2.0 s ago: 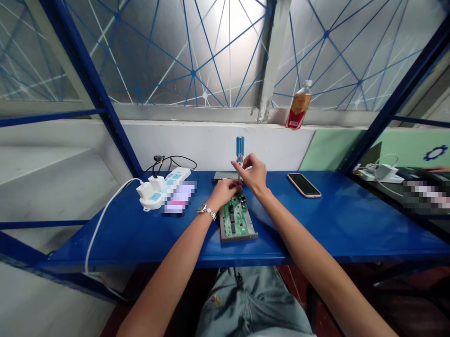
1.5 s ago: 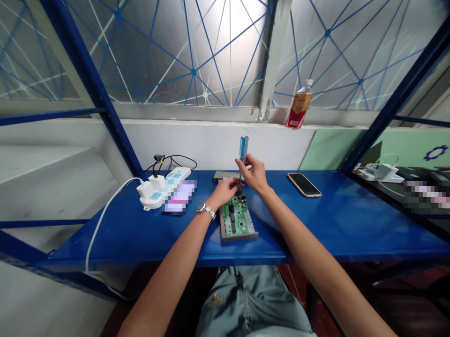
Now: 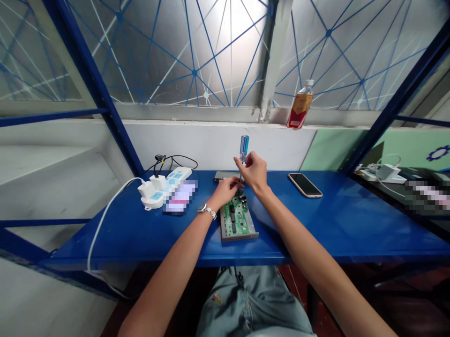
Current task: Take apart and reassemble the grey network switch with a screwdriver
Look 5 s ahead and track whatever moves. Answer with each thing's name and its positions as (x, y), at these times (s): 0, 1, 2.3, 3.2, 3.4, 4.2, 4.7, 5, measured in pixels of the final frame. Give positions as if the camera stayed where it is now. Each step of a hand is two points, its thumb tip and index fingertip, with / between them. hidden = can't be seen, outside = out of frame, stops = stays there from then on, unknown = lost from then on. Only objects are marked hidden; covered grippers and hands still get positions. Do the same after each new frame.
right hand: (235, 158)/(246, 165) (238, 158)/(243, 164) (237, 162)/(242, 159) (239, 170)/(242, 171) (240, 170)/(241, 171) (239, 170)/(239, 172) (238, 171)/(240, 173) (239, 170)/(237, 170)

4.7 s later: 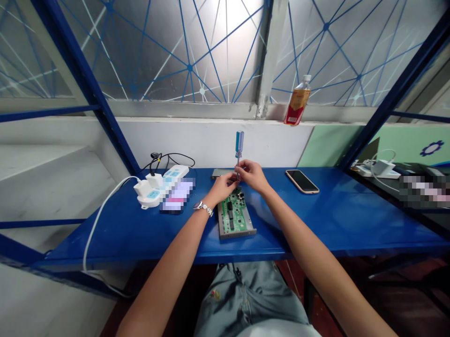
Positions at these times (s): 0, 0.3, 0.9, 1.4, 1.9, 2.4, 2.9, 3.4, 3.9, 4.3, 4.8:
blue-handled screwdriver: (238, 154) (240, 154) (241, 153) (250, 151) (267, 153) (266, 157) (267, 159) (262, 159) (254, 156) (234, 157) (231, 157)
left hand: (240, 182)/(241, 181) (240, 183)/(240, 183) (240, 183)/(241, 181) (236, 178)/(237, 178) (232, 180)/(232, 180) (231, 177)/(230, 176) (211, 184)/(213, 183) (198, 193)/(203, 193) (219, 194)/(219, 188) (225, 196)/(226, 189) (226, 195)/(226, 189)
right hand: (236, 169)/(238, 170) (236, 167)/(234, 167) (238, 169)/(236, 168) (244, 161)/(243, 164) (258, 154)/(257, 159) (257, 157)/(257, 160) (258, 160)/(259, 161) (251, 162)/(254, 163) (246, 159)/(248, 163) (229, 168)/(228, 171) (226, 168)/(226, 169)

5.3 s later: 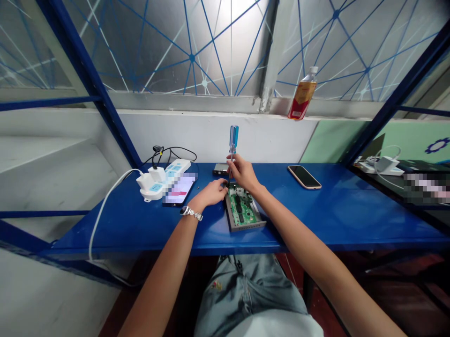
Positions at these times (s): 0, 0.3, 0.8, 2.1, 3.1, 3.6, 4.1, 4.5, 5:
left hand: (229, 190)/(229, 184) (227, 189)/(229, 184) (230, 178)/(234, 177) stops

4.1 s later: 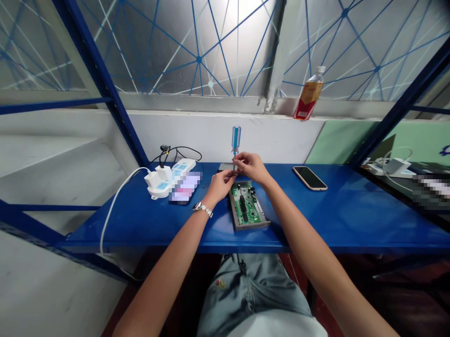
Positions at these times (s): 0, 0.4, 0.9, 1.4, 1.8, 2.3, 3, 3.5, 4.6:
blue-handled screwdriver: (235, 151) (236, 151) (237, 150) (237, 149) (235, 150) (236, 150) (236, 151) (235, 150) (270, 152)
right hand: (234, 162)/(235, 162) (232, 163)/(236, 165) (231, 163)/(234, 160) (231, 162)/(231, 162) (230, 164)/(235, 166) (230, 164)/(229, 164) (231, 162)/(229, 163) (232, 163)/(232, 165) (262, 150)/(262, 154)

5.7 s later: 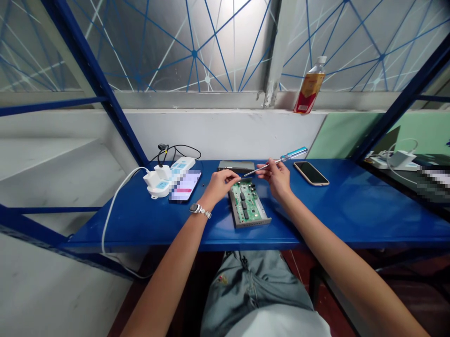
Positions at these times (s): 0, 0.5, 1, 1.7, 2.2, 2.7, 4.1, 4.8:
blue-handled screwdriver: (281, 160) (294, 164) (291, 166) (297, 163) (297, 152) (252, 146) (249, 145) (248, 146)
left hand: (239, 178)/(240, 180) (202, 183)/(204, 185) unknown
right hand: (270, 155)/(270, 163) (282, 161)/(283, 169) (280, 163)/(281, 170) (286, 158)/(285, 167) (286, 152)/(284, 159) (245, 153)/(246, 159) (241, 147)/(253, 152) (243, 148)/(248, 154)

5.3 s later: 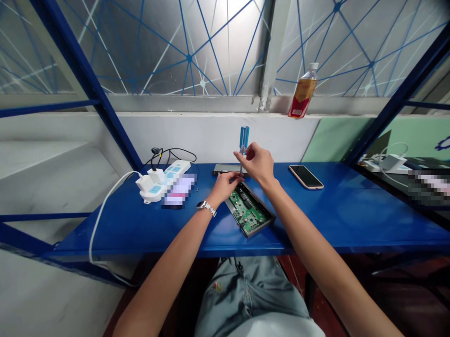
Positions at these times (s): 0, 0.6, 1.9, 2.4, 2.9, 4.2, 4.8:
right hand: (236, 153)/(247, 157) (238, 154)/(242, 155) (240, 166)/(242, 166) (239, 169)/(243, 169) (239, 168)/(239, 165) (240, 167)/(238, 168) (240, 169)/(240, 169)

